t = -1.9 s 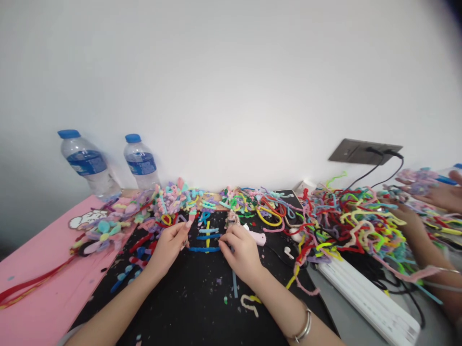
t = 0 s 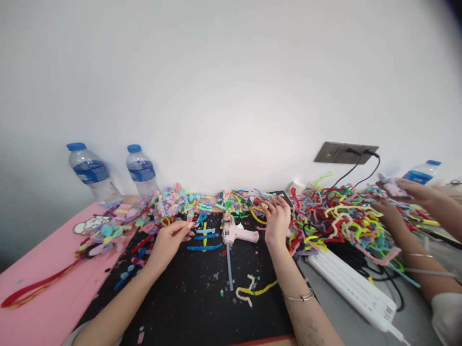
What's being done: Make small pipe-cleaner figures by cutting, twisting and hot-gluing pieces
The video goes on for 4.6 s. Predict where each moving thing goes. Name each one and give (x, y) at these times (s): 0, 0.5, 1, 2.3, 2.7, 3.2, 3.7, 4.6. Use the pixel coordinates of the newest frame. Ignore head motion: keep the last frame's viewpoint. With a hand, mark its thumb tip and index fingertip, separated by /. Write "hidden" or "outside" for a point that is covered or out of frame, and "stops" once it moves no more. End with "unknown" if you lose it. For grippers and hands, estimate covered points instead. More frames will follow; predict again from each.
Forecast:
lavender and pink pipe-cleaner figure: (393, 188) (393, 188) (287, 213) (256, 194) (256, 194) (256, 193) (260, 190) (260, 192)
left hand: (192, 226)/(194, 226) (194, 227)/(189, 236) (192, 226)/(186, 235) (194, 226)/(188, 235) (193, 226)/(188, 234) (194, 225)/(193, 232) (194, 226)/(194, 232) (192, 226)/(191, 235)
right hand: (277, 205)/(279, 199) (276, 204)/(277, 200) (292, 208)/(298, 201) (263, 197)/(262, 190) (264, 196)/(261, 188) (266, 194)/(265, 185) (272, 185)/(274, 178) (271, 186)/(271, 180)

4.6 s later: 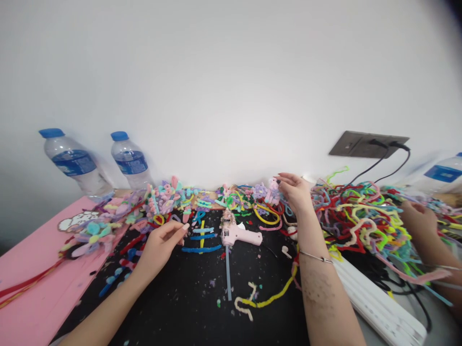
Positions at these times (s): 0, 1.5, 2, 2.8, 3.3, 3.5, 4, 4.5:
lavender and pink pipe-cleaner figure: (266, 190) (272, 180) (272, 186) (268, 190) (268, 190) (266, 190) (267, 193) (275, 195)
left hand: (187, 227)/(186, 236) (185, 225)/(188, 232) (185, 226)/(190, 226) (186, 226)/(179, 246) (190, 230)/(190, 225) stops
right hand: (279, 183)/(279, 176) (279, 187)/(284, 185) (279, 194)/(284, 193) (279, 198)/(282, 196) (283, 196)/(280, 193) (283, 197)/(280, 195) (276, 201)/(277, 197) (285, 191)/(284, 184)

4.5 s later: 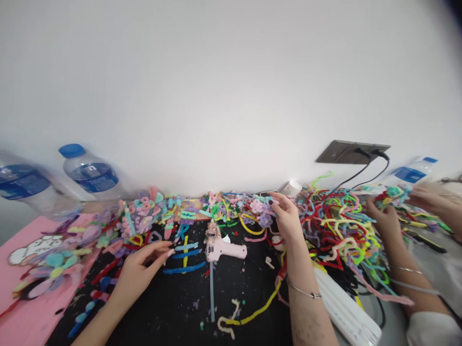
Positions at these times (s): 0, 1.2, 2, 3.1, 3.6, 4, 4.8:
lavender and pink pipe-cleaner figure: (261, 208) (253, 205) (251, 205) stops
left hand: (172, 252)/(170, 245) (171, 251)/(172, 246) (169, 251)/(171, 250) (167, 252)/(171, 250) (168, 254)/(164, 268) stops
right hand: (272, 204)/(271, 196) (264, 192)/(256, 185) (264, 210)/(261, 205) (261, 233)/(264, 244) (248, 252)/(244, 244) (240, 259)/(232, 240) (242, 257)/(234, 243)

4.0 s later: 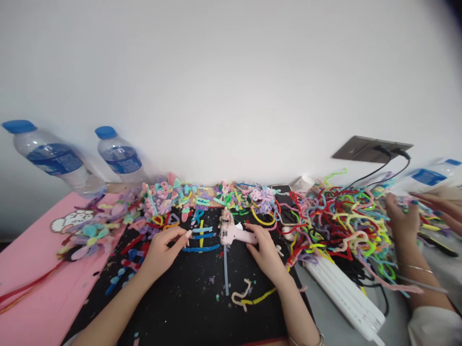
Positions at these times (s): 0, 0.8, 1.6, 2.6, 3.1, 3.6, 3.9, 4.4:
long peach pipe cleaner: (358, 235) (358, 235) (358, 235) (358, 235) (358, 235) (336, 231) (325, 229) (315, 243)
left hand: (189, 234)/(186, 246) (190, 235)/(184, 245) (161, 266)/(154, 280) (144, 232)/(145, 227) (172, 248)/(172, 244) (184, 261)/(185, 255) (224, 259)/(230, 256) (273, 263)/(278, 252)
right hand: (252, 244)/(245, 227) (253, 243)/(247, 230) (250, 241)/(246, 230) (251, 240)/(248, 230) (261, 236)/(256, 229) unknown

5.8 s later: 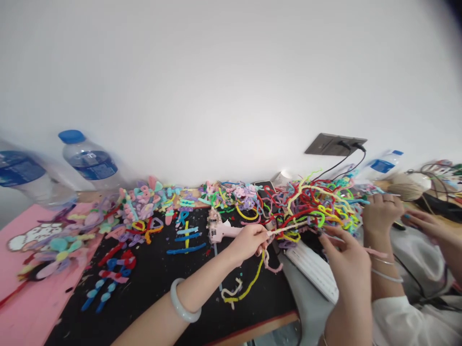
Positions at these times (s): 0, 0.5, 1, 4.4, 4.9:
long peach pipe cleaner: (287, 228) (282, 225) (257, 224) (167, 263) (211, 261)
left hand: (272, 233)/(268, 243) (265, 230)/(257, 241) (220, 230)/(211, 242) (65, 269)/(107, 277) (206, 268)/(204, 283)
right hand: (320, 234)/(323, 229) (303, 220)/(300, 214) (300, 215)/(298, 209) (228, 236)/(228, 239) (234, 232)/(237, 240)

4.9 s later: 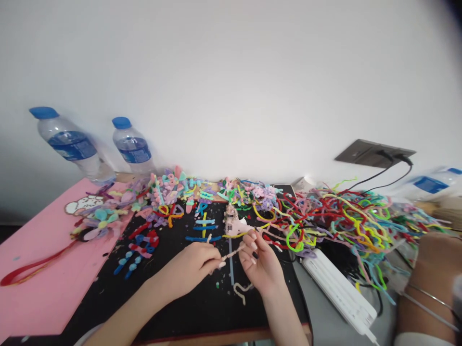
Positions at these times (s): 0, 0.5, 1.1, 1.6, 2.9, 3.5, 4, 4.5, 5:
long peach pipe cleaner: (231, 254) (237, 252) (237, 237) (239, 205) hidden hidden hidden (284, 218) (284, 218)
pale yellow pipe cleaner: hidden hidden hidden hidden (348, 210) (333, 218) (291, 204) (236, 218) (200, 225)
left hand: (224, 260)/(220, 273) (224, 256)/(219, 272) (218, 235)/(217, 243) (209, 212)/(202, 224) (301, 238)/(313, 208) (305, 216)/(313, 207) unknown
right hand: (253, 230)/(256, 239) (258, 230)/(264, 242) (259, 237)/(255, 221) (271, 226)/(268, 212) (325, 225)/(322, 221) (339, 222)/(336, 226) (318, 214)/(318, 218) (253, 232)/(243, 224) (232, 244)/(232, 231)

